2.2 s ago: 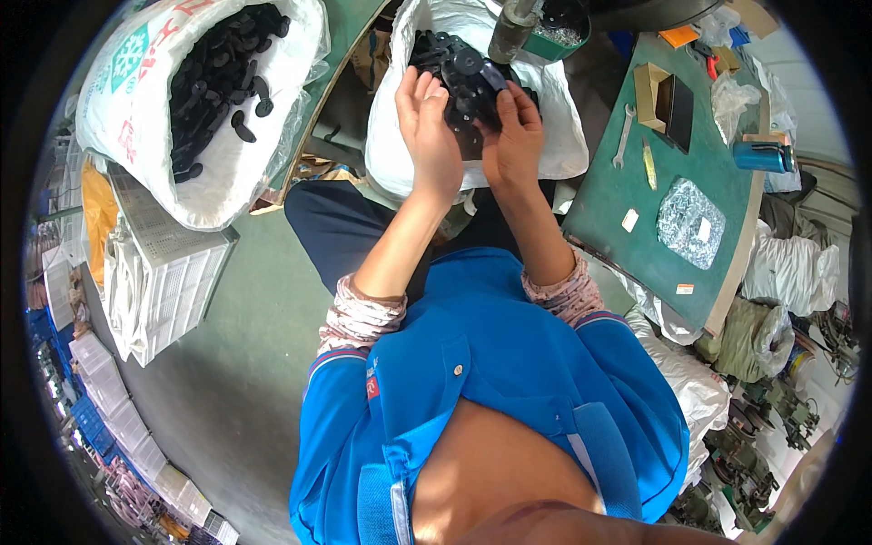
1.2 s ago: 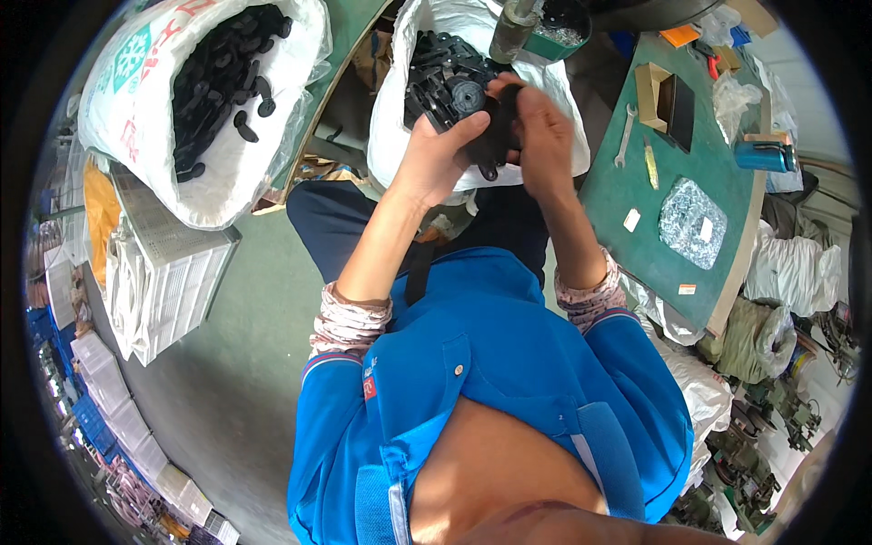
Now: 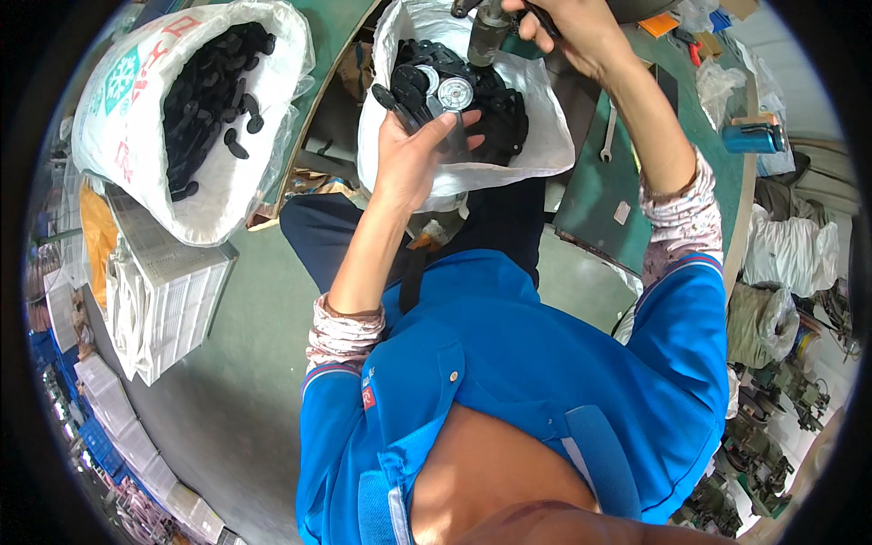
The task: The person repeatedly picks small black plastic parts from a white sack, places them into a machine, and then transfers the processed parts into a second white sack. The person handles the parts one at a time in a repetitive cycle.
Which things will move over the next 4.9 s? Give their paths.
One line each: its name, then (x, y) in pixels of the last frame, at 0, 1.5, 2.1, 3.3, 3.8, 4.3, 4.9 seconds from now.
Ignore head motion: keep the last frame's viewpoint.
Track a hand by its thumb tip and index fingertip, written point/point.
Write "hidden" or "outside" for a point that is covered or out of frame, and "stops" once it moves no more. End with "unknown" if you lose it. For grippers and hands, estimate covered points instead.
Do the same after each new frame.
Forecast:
black plastic hinged part: hidden hidden (482, 97) (528, 102) (474, 174) (409, 121) (523, 117)
small black plastic arm: (252, 113) (252, 113) (252, 113) (252, 113) (261, 106) (372, 149) (468, 102)
left hand: (453, 116)/(446, 89) (464, 115)/(472, 95) (489, 129)/(496, 113) (352, 97)/(348, 86) (276, 113)/(254, 122) (383, 158)/(381, 149) (453, 94)/(459, 97)
right hand: outside (520, 3)/(502, 8) (497, 94)/(485, 79) (535, 102)/(521, 104) (477, 175)/(466, 173) (444, 147)/(419, 127) (494, 133)/(500, 127)

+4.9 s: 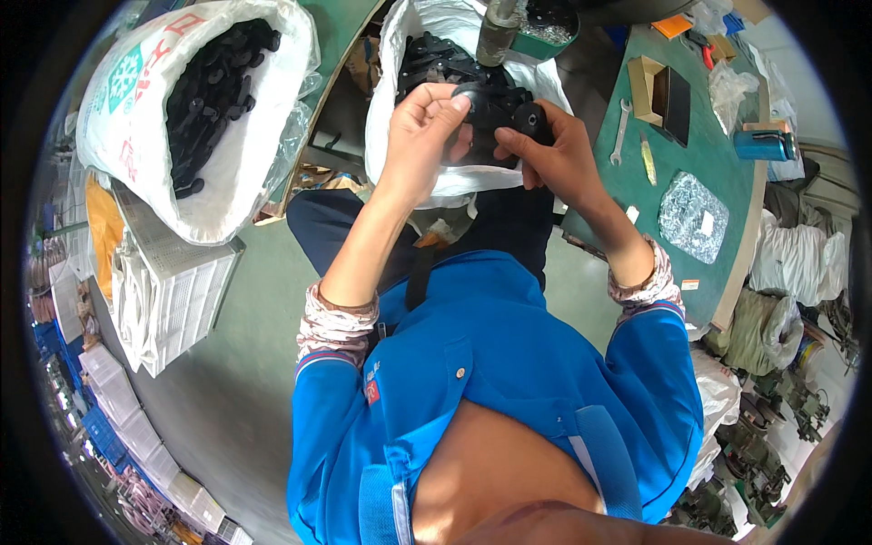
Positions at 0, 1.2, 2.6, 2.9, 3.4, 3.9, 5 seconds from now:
black plastic hinged part: (529, 120) (564, 29) hidden hidden hidden hidden hidden
black plastic hinged part: hidden hidden (497, 191) (481, 200) (474, 199) (463, 173) (548, 13)
handful of black plastic parts: hidden hidden hidden hidden (222, 128) (268, 120) (417, 114)
left hand: (458, 96)/(464, 98) (341, 30)/(328, 25) (229, 85)/(211, 67) (239, 98)/(226, 79) (192, 119)/(193, 117) (245, 114)/(255, 98) (402, 100)/(407, 59)
right hand: (499, 136)/(506, 129) (554, 8)/(559, 23) (469, 196)/(475, 173) (457, 208)/(460, 184) (456, 218)/(457, 201) (465, 183)/(448, 166) (565, 3)/outside

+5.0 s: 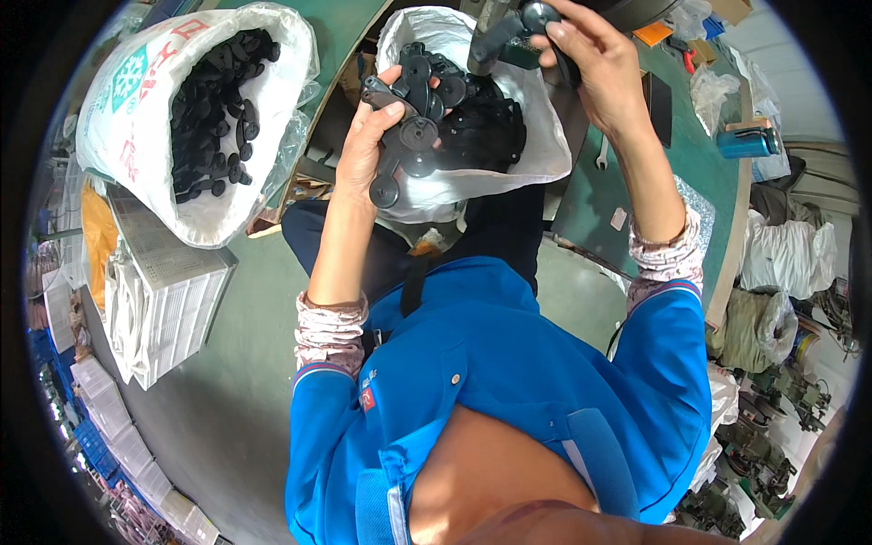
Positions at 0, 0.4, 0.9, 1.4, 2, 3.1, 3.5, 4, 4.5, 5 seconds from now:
black plastic hinged part: (534, 22) (513, 11) hidden hidden hidden hidden hidden hidden hidden hidden
handful of black plastic parts: (411, 120) (417, 120) (434, 137) (433, 143) (431, 139) (420, 98) (421, 99) (421, 102) (422, 104) (443, 113)
black plastic hinged part: hidden hidden (474, 91) (499, 75) (526, 27) hidden hidden hidden hidden hidden
black plastic hinged part: hidden hidden hidden hidden hidden hidden (455, 121) (515, 27) (521, 26) hidden
left hand: (397, 105)/(401, 68) (412, 114)/(403, 70) (448, 126)/(439, 81) (435, 120)/(429, 85) (430, 114)/(432, 80) (403, 80)/(379, 71) (408, 85)/(405, 78) (420, 98)/(404, 75) (424, 101)/(407, 83) (432, 96)/(438, 90)
right hand: (550, 12)/outside outside (465, 101)/(472, 100) (496, 92)/(486, 78) (537, 17)/outside (468, 149)/(470, 143) (482, 156)/(454, 131) outside outside (502, 151)/(485, 135)

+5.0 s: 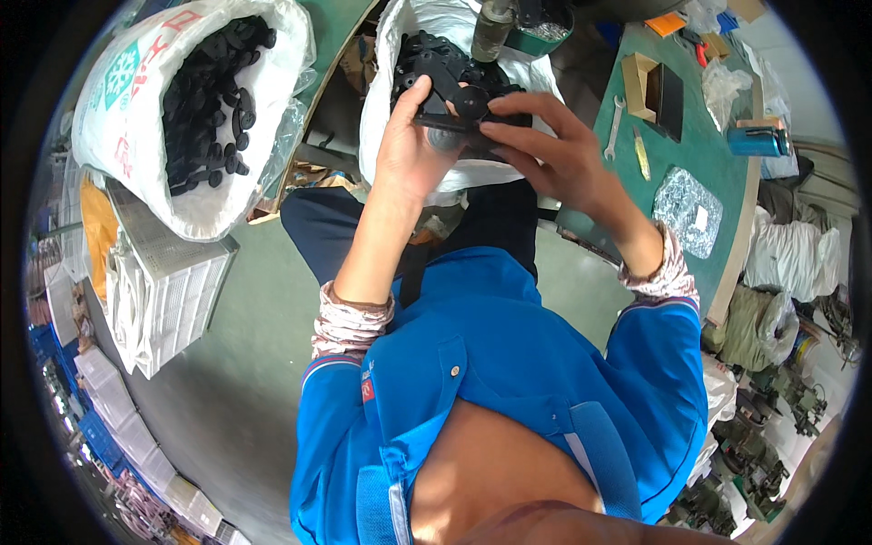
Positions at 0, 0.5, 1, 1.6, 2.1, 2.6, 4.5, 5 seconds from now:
handful of black plastic parts: (447, 101) (437, 109) (447, 118) (444, 100) (462, 119) (482, 133) hidden hidden
black plastic hinged part: (488, 131) (510, 129) (539, 14) (525, 15) hidden hidden hidden hidden
black plastic hinged part: hidden hidden hidden hidden (515, 88) (490, 127) outside hidden
left hand: (436, 83)/(442, 77) (434, 89)/(429, 87) (444, 88)/(461, 75) (426, 85)/(460, 78) (444, 87)/(478, 86) (447, 84)/(480, 91) (230, 147)/(214, 153) (205, 124)/(184, 176)
right hand: (508, 143)/(491, 126) (532, 145)/(509, 117) outside (504, 82)/(491, 42) (521, 103)/(508, 78) (490, 120)/(474, 94) outside (507, 146)/(499, 126)

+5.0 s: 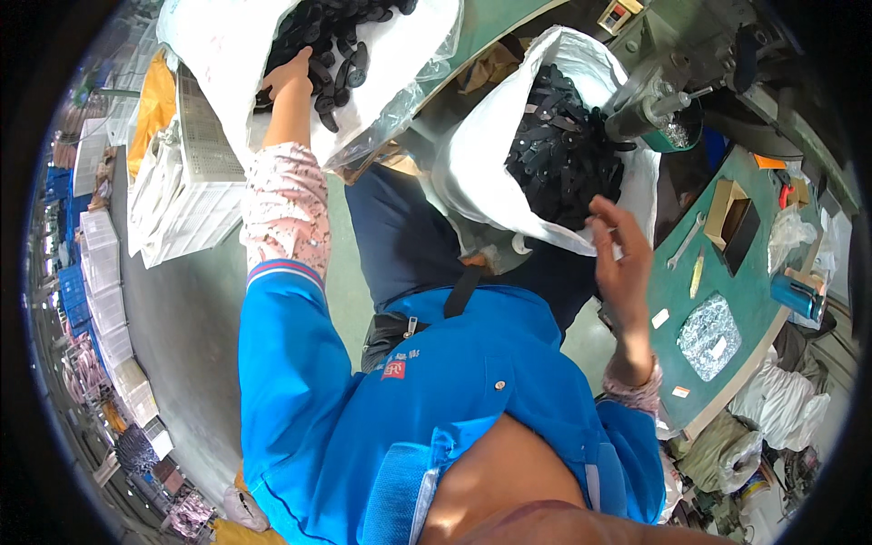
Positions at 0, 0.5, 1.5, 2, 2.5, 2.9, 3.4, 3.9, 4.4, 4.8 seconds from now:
handful of black plastic parts: hidden hidden (343, 63) (303, 79) (326, 114) (311, 100) (497, 153) (544, 175) (546, 166) (551, 152)
black plastic hinged part: hidden hidden hidden hidden hidden hidden hidden (590, 173) (661, 126) (681, 109)
left hand: (306, 53)/(263, 93) (315, 65)/(265, 81) (353, 47)/(340, 38) (310, 56)/(297, 48) (337, 112)/(327, 82) (327, 88)/(313, 68) (514, 146)/(519, 110) (572, 171)/(582, 140) (571, 144)/(573, 134) (553, 136)/(560, 115)
right hand: (597, 223)/(598, 202) (572, 239)/(570, 223) (565, 262)/(561, 246) (551, 258)/(548, 241) (549, 259)/(546, 244) (549, 259)/(546, 243) (518, 165)/(525, 134) (609, 190)/(602, 164) (692, 147)/(683, 126) (707, 57)/(688, 59)

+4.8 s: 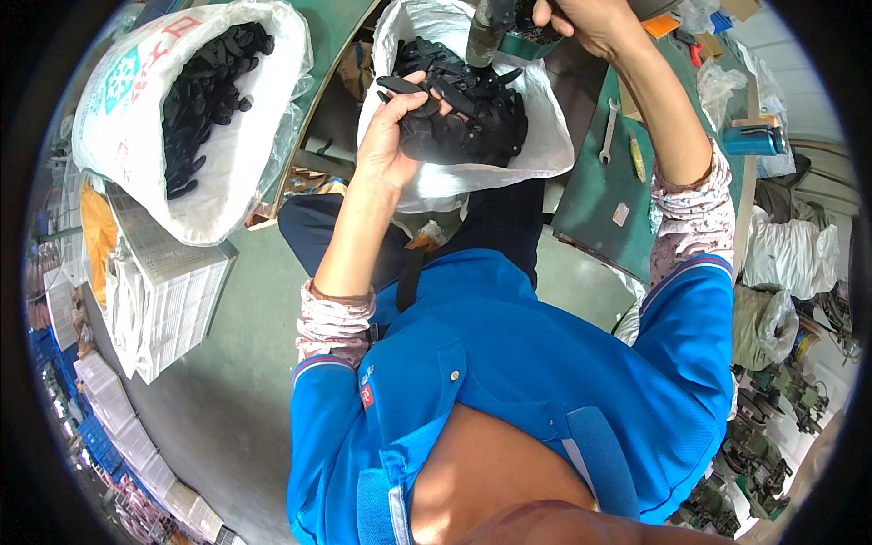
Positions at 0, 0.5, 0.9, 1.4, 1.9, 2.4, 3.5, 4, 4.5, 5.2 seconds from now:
handful of black plastic parts: (425, 112) (380, 118) (373, 126) (402, 125) (427, 138) (429, 127) (442, 141) (447, 149) (434, 138) (452, 140)
black plastic hinged part: hidden hidden hidden (500, 122) (479, 89) (541, 13) hidden hidden hidden hidden
black plastic hinged part: hidden hidden hidden hidden hidden hidden (505, 83) (488, 101) (539, 11) hidden
left hand: (417, 96)/(420, 76) (374, 95)/(367, 79) (361, 107)/(359, 87) (398, 108)/(390, 82) (429, 110)/(427, 84) (410, 101)/(414, 82) (440, 116)/(445, 96) (456, 124)/(466, 108) (424, 115)/(431, 94) (444, 108)/(463, 108)
right hand: outside (505, 104)/(496, 92) (486, 123)/(489, 111) (495, 118)/(484, 107) (488, 89)/(485, 79) outside (516, 90)/(516, 75) (520, 111)/(488, 88) outside (496, 146)/(466, 130)

